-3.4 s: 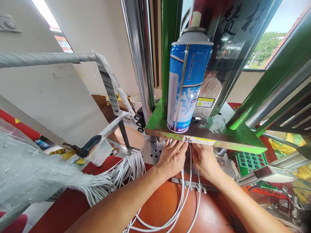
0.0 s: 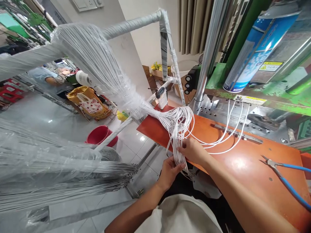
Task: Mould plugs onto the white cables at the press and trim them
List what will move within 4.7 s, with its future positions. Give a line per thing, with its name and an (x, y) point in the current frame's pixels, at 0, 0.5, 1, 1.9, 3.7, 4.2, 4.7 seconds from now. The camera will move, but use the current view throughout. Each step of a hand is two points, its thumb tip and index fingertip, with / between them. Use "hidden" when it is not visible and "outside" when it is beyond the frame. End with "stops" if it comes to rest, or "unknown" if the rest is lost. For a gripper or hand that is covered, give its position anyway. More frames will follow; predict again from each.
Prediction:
metal jig bar: (237, 134) (237, 134) (237, 134) (237, 134) (237, 134) (238, 132) (268, 167)
bunch of four white cables: (179, 157) (183, 143) (257, 198) (246, 207) (256, 189) (234, 167) (244, 179)
left hand: (186, 164)/(185, 158) (166, 149)/(169, 147) (243, 193)/(229, 181) (260, 193)/(242, 195) (285, 200)/(260, 204) (258, 153)/(252, 163) (281, 179)/(256, 177)
right hand: (179, 147)/(184, 150) (189, 144)/(195, 147) (287, 217)/outside (270, 229)/outside unknown

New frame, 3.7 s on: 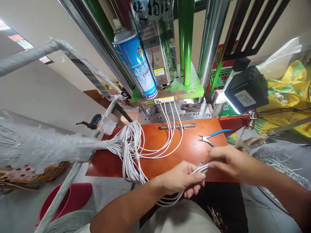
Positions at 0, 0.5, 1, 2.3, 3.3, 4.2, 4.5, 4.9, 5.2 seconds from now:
metal jig bar: (177, 126) (178, 125) (201, 146) (204, 149) (201, 145) (202, 147) (193, 149) stops
bunch of four white cables: (173, 124) (173, 124) (173, 124) (173, 124) (173, 124) (173, 124) (173, 124) (170, 119) (168, 118)
bunch of four white cables: (195, 173) (176, 164) (186, 169) (187, 170) (187, 170) (186, 167) (186, 164) stops
left hand: (206, 174)/(201, 185) (186, 142)/(190, 149) (205, 154)/(197, 160) (210, 152)/(200, 158) (188, 137)/(186, 145) (192, 142)/(190, 149) (166, 111)/(163, 113) (169, 101)/(170, 105) (165, 97)/(168, 102)

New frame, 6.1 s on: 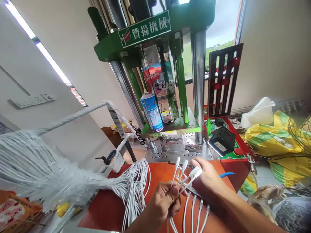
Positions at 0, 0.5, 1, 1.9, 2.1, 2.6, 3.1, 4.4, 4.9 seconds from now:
metal jig bar: (195, 193) (195, 193) (195, 193) (194, 172) (179, 144) hidden hidden hidden hidden
bunch of four white cables: (194, 217) (194, 217) (194, 225) (195, 203) (182, 163) (178, 163) (179, 166) (176, 161) (176, 161)
left hand: (179, 186)/(186, 198) (184, 187)/(187, 196) (185, 199)/(185, 198) (202, 229)/(201, 211) (186, 173)/(185, 179) (178, 148)/(175, 154) (173, 145)/(173, 140) unknown

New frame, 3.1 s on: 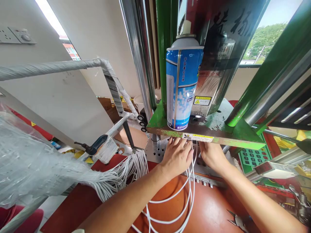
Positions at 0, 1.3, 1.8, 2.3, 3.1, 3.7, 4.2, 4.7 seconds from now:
metal jig bar: (204, 180) (204, 180) (204, 180) (204, 180) (204, 180) (204, 180) (214, 184) (224, 225)

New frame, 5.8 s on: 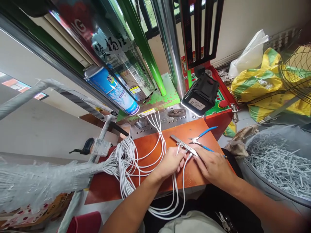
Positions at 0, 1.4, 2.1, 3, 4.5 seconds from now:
metal jig bar: (185, 146) (186, 147) (183, 146) (181, 148) (179, 149)
left hand: (187, 149)/(187, 159) (185, 145)/(180, 156) (175, 148)/(175, 154) (177, 155)/(177, 159) (155, 112)/(160, 117)
right hand: (197, 155)/(191, 148) (197, 158)/(190, 149) (196, 157)/(190, 149) (194, 160)/(193, 159) (194, 159)/(188, 152)

